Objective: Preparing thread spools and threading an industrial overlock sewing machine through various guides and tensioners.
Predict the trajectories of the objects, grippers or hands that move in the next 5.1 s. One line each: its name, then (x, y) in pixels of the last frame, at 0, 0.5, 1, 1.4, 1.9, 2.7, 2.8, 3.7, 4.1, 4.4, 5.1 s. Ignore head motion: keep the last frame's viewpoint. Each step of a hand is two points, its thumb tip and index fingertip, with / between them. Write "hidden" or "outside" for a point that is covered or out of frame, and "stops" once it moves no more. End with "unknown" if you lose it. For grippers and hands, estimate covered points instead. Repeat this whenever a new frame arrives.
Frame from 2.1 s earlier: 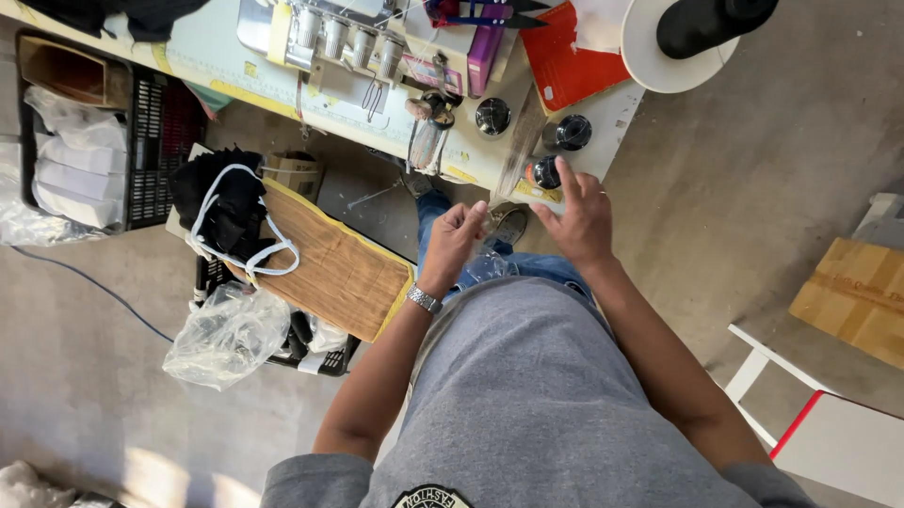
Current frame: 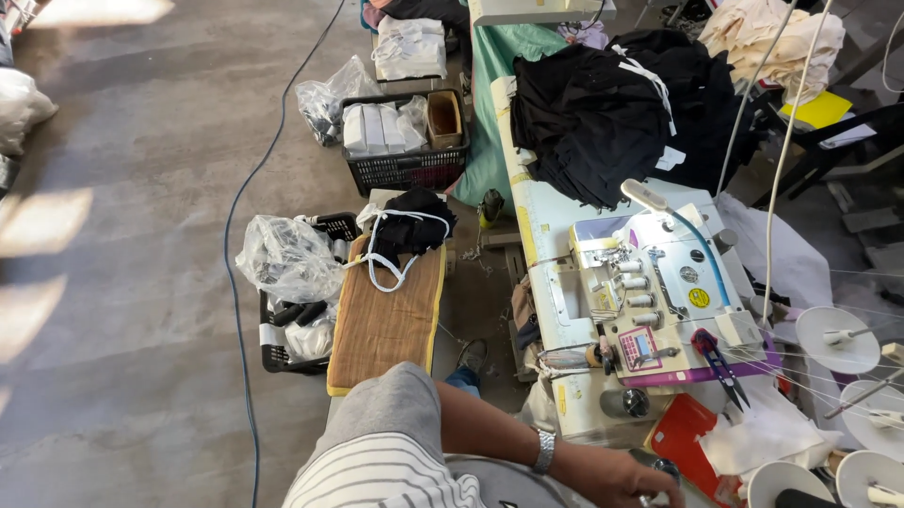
black thread spool: hidden outside outside outside outside outside outside (655, 463) (681, 477) outside outside
clear plastic wrappers: hidden hidden hidden hidden (628, 480) outside (637, 501) (630, 440) (648, 407) (581, 370) (574, 336)
left hand: outside outside outside (619, 500)/(630, 499) outside outside outside/(660, 494) (650, 464)/(639, 446) (650, 392)/(639, 392) (602, 352)/(605, 347) (589, 331)/(589, 330)

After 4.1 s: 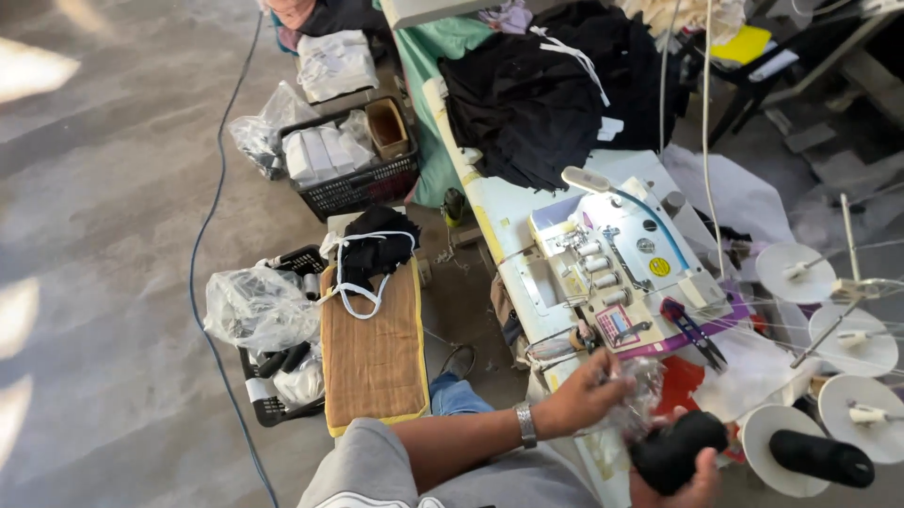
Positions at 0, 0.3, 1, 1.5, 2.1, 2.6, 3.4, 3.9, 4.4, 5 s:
black thread spool: (678, 452) outside outside outside outside outside (902, 424) stops
clear plastic wrappers: (631, 395) (561, 370) (548, 337) (541, 335) (579, 346) (576, 344) (569, 358) (567, 364) (564, 371) (574, 370)
left hand: (630, 379)/(620, 382) (578, 348)/(581, 341) (562, 329)/(563, 326) (556, 326)/(556, 321) (590, 345)/(591, 338) (589, 343)/(590, 336) (585, 380)/(581, 374) (618, 459)/(629, 444) (592, 363)/(583, 357) (597, 391)/(591, 381)
right hand: (712, 450)/(679, 411) outside outside (897, 431)/outside outside outside (652, 502)/(660, 492) (697, 460)/(646, 405) (642, 474)/(635, 464) (630, 449)/(643, 469)

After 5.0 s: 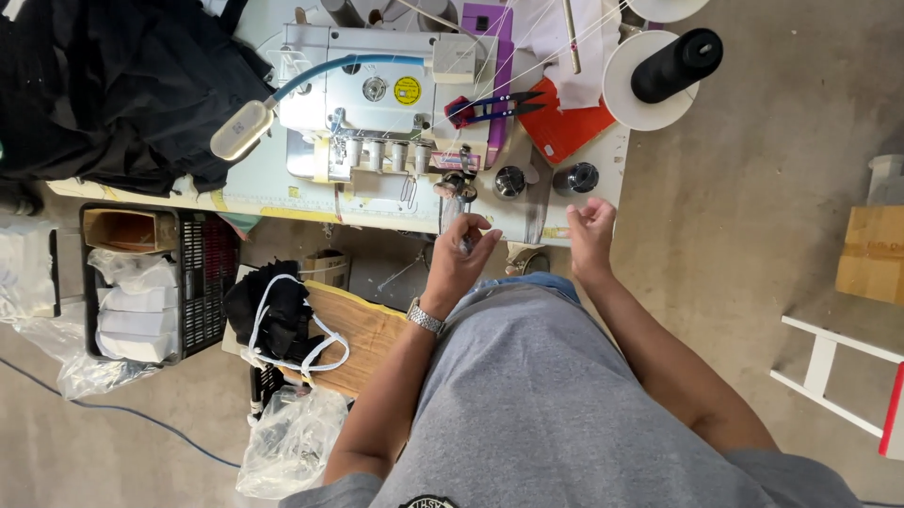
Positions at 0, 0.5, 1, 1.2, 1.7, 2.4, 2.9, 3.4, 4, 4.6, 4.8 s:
black thread spool: (576, 179) (583, 223) (563, 266) (558, 264) (560, 273) (573, 305) (577, 281) (607, 277) (609, 214) (597, 232) (579, 239)
clear plastic wrappers: (468, 243) hidden hidden hidden (497, 276) (499, 267) (501, 261) (503, 255) (510, 276) (518, 252) (520, 245)
left hand: (498, 233)/(487, 230) (543, 249)/(552, 228) (553, 269)/(554, 253) (546, 268)/(546, 251) (534, 274)/(534, 258) (537, 301)/(532, 302) (542, 255)/(530, 254) (544, 250)/(531, 258) (546, 274)/(535, 274) (585, 255)/(567, 205) (581, 246)/(567, 204)
right hand: (570, 204)/(591, 201) (568, 241)/(581, 194) (553, 293)/(550, 221) (549, 299)/(542, 231) (546, 303)/(528, 238) (567, 328)/(527, 274) (586, 278)/(540, 232) (637, 253)/(567, 229) (639, 196)/(613, 184) (629, 229)/(608, 178) (602, 242)/(604, 182)

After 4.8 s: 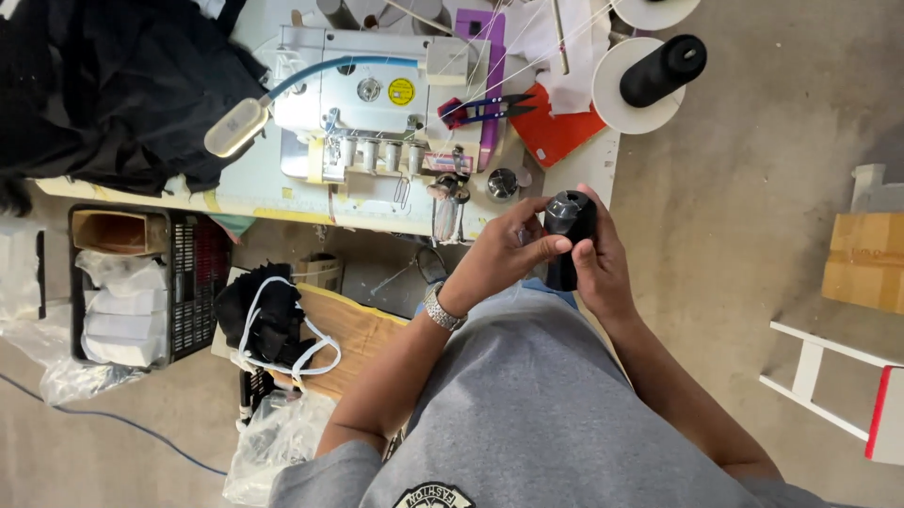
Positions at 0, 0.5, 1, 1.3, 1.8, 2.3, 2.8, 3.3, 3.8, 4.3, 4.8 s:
black thread spool: (568, 237) (557, 227) (576, 223) (566, 228) (602, 164) (606, 1) outside hidden hidden hidden hidden
black thread spool: (501, 183) (501, 183) (501, 183) (501, 183) (501, 183) (501, 183) (501, 183) (501, 183) (511, 218) (546, 255) (546, 258)
clear plastic wrappers: (510, 243) (515, 227) (536, 217) (522, 233) (442, 249) (378, 283) (355, 309) (390, 265) (477, 241) (489, 253) (503, 266)
left hand: (569, 244)/(556, 203) (547, 218)/(546, 209) (564, 231)/(543, 205) (539, 215)/(531, 213) (429, 226)/(428, 213) (365, 256)/(363, 272) (348, 283)/(340, 279) (410, 242)/(404, 248) (496, 231)/(507, 217) (536, 264)/(546, 248) (532, 268)/(543, 246)
right hand: (590, 240)/(593, 182) (581, 220)/(580, 178) (599, 205)/(601, 176) (587, 206)/(573, 189) (604, 158)/(632, 123) unknown

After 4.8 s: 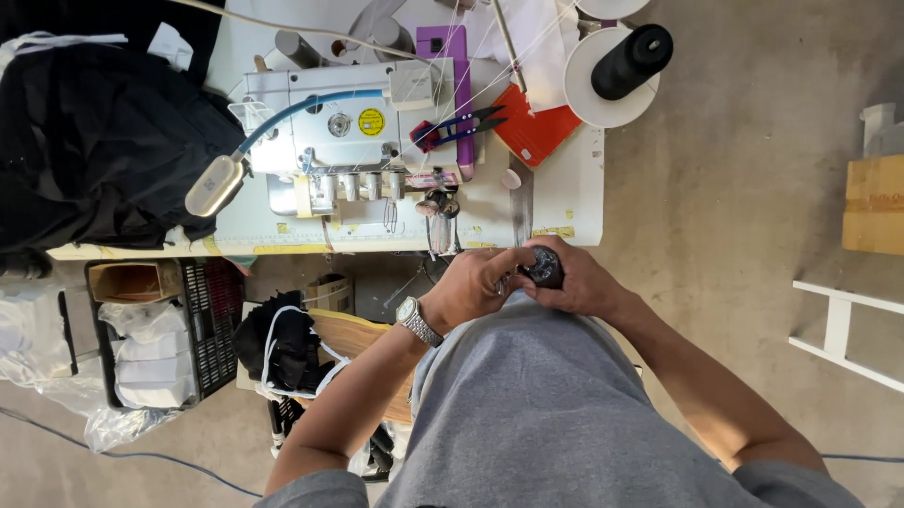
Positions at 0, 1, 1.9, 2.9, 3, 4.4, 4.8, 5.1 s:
black thread spool: (544, 267) (548, 262) (640, 175) (548, 229) (549, 232) (565, 173) outside outside
clear plastic wrappers: (500, 284) hidden (479, 300) (501, 250) (504, 251) (430, 266) (378, 309) (357, 343)
left hand: (530, 282)/(538, 258) (518, 272)/(528, 257) (501, 290)/(499, 284) (523, 223)/(523, 217) (513, 213)/(518, 220) (413, 244)/(406, 242) (347, 282)/(361, 294) (337, 317)/(345, 332)
right hand: (527, 294)/(525, 246) (537, 298)/(526, 240) (687, 155)/(638, 143) (571, 216)/(555, 178) (578, 203)/(546, 177) (575, 165)/(545, 154) outside outside

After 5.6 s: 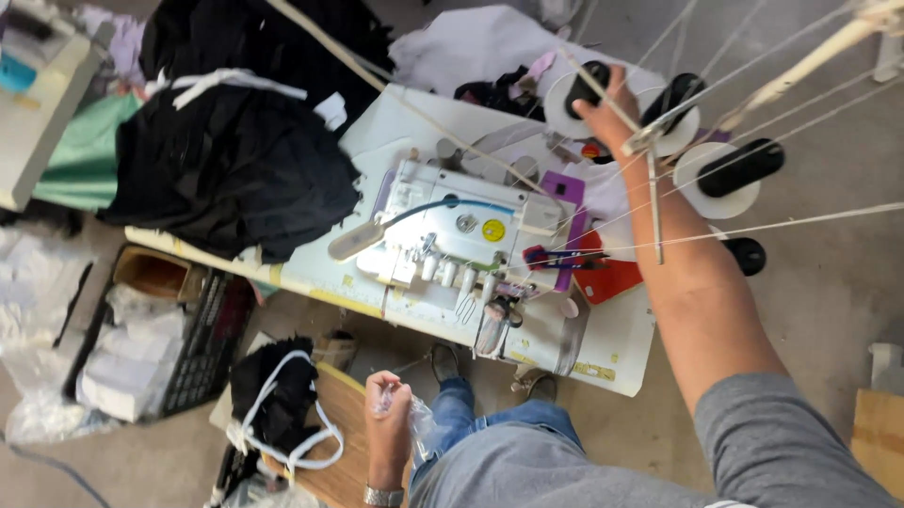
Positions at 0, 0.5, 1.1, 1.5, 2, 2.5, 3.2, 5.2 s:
black thread spool: (586, 89) hidden hidden hidden hidden hidden (544, 74) hidden
clear plastic wrappers: (412, 421) (461, 371) (529, 420) (530, 394) (541, 406) hidden hidden hidden
large white bag: hidden hidden (633, 316) (645, 307) (637, 298) (673, 297) (678, 303) hidden
left hand: (406, 389)/(399, 384) (473, 365)/(477, 362) (542, 401)/(541, 392) (540, 383)/(542, 375) (551, 397)/(549, 385) (588, 411)/(580, 396) (575, 408)/(560, 387) (579, 381)/(583, 371)
right hand: (578, 104)/(607, 69) (649, 342)/(645, 334) (572, 377)/(573, 376) (590, 334)/(596, 330) (592, 341)/(595, 337) (611, 365)/(605, 358) (608, 378)/(606, 370) unknown

